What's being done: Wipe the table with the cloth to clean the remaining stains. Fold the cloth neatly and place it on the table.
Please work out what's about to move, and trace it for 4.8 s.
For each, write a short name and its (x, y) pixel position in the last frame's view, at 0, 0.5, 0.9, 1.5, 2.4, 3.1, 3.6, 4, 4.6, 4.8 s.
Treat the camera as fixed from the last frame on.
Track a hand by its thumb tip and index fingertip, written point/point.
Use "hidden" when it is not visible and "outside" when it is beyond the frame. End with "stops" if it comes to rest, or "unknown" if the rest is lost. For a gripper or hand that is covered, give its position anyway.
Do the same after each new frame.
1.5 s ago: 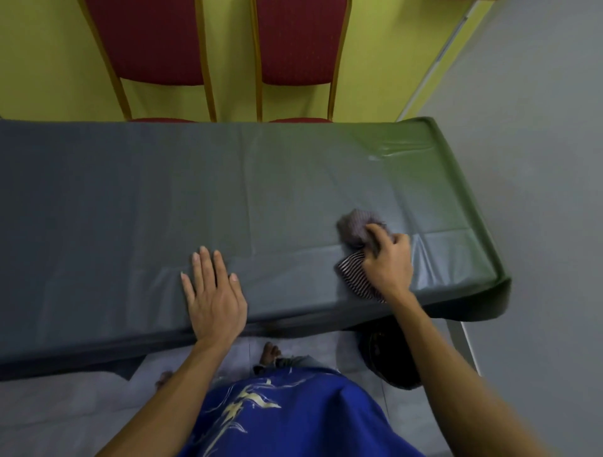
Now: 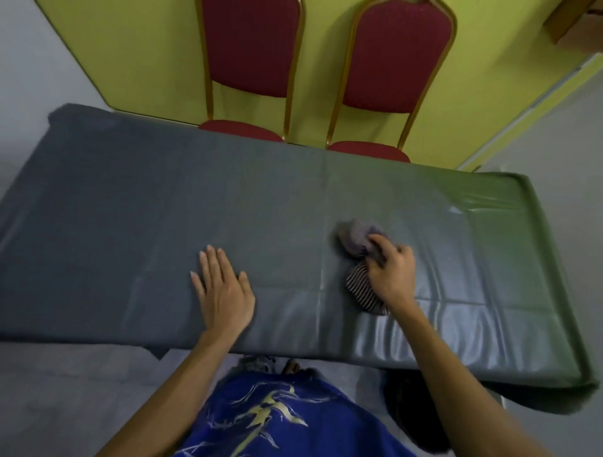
black and white striped cloth: (366, 264) (264, 251) (383, 231) (373, 282) (555, 331) (450, 359) (388, 336) (374, 336) (370, 320) (370, 322)
left hand: (239, 273)/(214, 253) (239, 277)/(216, 256) (239, 277)/(214, 257) (236, 277)/(213, 258) (371, 324)/(350, 295) (438, 318)/(426, 307) (359, 311)/(352, 304) (356, 333)/(337, 310) (338, 328)/(303, 279) (336, 317)/(301, 289)
right hand: (369, 258)/(370, 238) (271, 249)/(259, 229) (388, 226)/(388, 206) (382, 284)/(377, 257) (567, 331)/(570, 310) (462, 370)/(441, 359) (443, 298)/(402, 317) (400, 340)/(410, 315) (416, 288)/(413, 290) (414, 286)/(412, 287)

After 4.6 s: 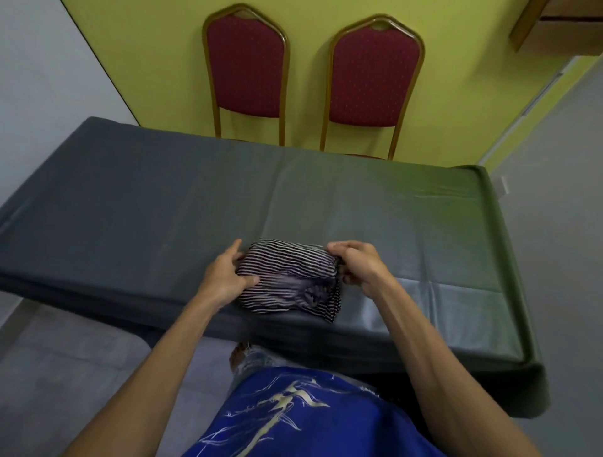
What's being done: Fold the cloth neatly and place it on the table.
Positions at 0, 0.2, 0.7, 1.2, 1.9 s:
left hand: (260, 283)/(237, 241) (259, 274)/(235, 251) (256, 259)/(244, 263) (258, 263)/(245, 271) (278, 282)/(272, 259)
right hand: (328, 247)/(328, 251) (322, 242)/(333, 251) (321, 262)/(345, 264) (328, 284)/(335, 280) (313, 283)/(312, 257)

